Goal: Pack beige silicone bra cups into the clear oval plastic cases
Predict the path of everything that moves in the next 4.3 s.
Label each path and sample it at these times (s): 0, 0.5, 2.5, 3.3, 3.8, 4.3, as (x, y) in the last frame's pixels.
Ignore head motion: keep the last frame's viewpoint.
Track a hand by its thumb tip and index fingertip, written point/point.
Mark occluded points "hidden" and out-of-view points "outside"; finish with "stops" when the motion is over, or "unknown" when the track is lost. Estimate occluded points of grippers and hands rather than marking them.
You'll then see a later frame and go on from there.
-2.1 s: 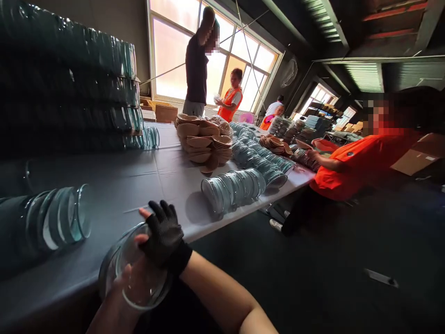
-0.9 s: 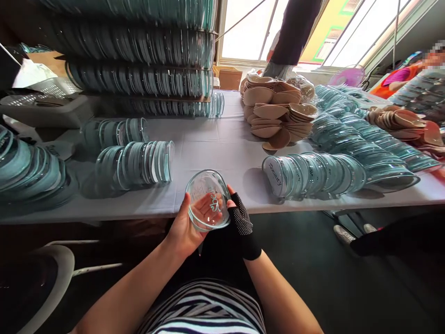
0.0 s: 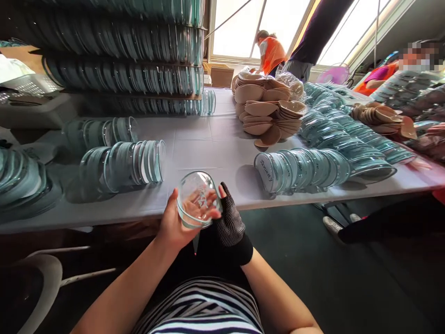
clear oval plastic case: (199, 199) (212, 181) (246, 159) stops
clear oval plastic case: (154, 161) (154, 161) (154, 161) (169, 152) (176, 218) (174, 216)
left hand: (180, 187)/(204, 185) (212, 204)/(223, 197) (182, 200)/(206, 198) (142, 151)/(144, 139) (155, 219)/(156, 204) (158, 216)/(159, 203)
right hand: (211, 212)/(216, 187) (214, 203)/(209, 188) (172, 216)/(165, 189) (180, 153)/(179, 142) (204, 206)/(197, 201) (210, 215)/(206, 201)

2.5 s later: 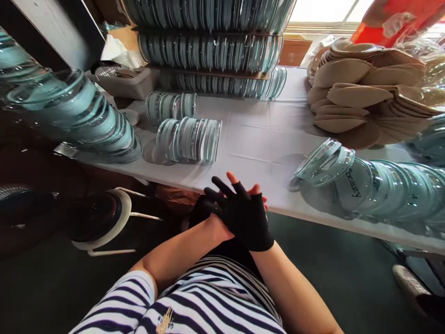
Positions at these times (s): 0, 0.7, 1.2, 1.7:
clear oval plastic case: (211, 141) (225, 135) (228, 202) (227, 200)
left hand: (234, 187)/(258, 193) (205, 131)/(208, 118) (213, 198)/(216, 184) (214, 196)/(214, 184)
right hand: (229, 201)/(225, 173) (237, 139)/(239, 126) (260, 201)/(251, 193) (266, 213)/(268, 198)

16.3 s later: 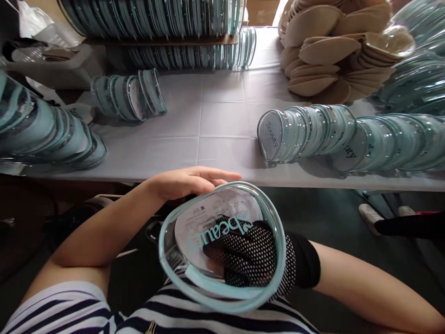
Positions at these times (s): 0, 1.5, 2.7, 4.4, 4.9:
clear oval plastic case: (221, 246) (235, 139) (254, 132) stops
stack of clear oval cases: (129, 96) (129, 96) (138, 94) (184, 146) (157, 140)
clear oval plastic case: hidden hidden hidden (209, 142) (221, 136)
left hand: (220, 192)/(246, 180) (235, 161)/(230, 128) (133, 65)/(119, 60) (182, 146)/(172, 123) (183, 166)/(138, 130)
right hand: (221, 267)/(205, 260) (267, 142)/(249, 131) (257, 171)/(245, 151) (216, 150)/(213, 147) (251, 147)/(237, 152)

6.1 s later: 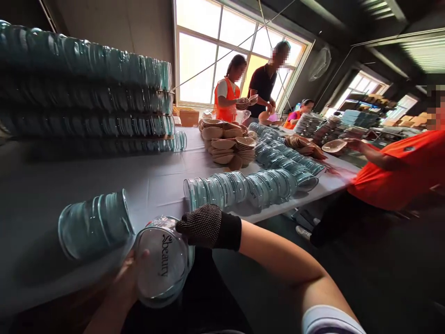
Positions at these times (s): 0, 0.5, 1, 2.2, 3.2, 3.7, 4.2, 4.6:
stack of clear oval cases: (96, 225) (96, 225) (96, 225) (96, 225) (125, 217) (125, 219) (127, 217) (123, 215)
clear oval plastic case: (162, 262) (165, 259) (162, 243) (174, 197) stops
right hand: (182, 238)/(181, 230) (181, 230)/(178, 229) (179, 238)/(177, 239) (168, 207)/(166, 194) (125, 198)/(135, 192) (130, 193)/(130, 192) (134, 191)/(134, 189) (136, 213)/(136, 211)

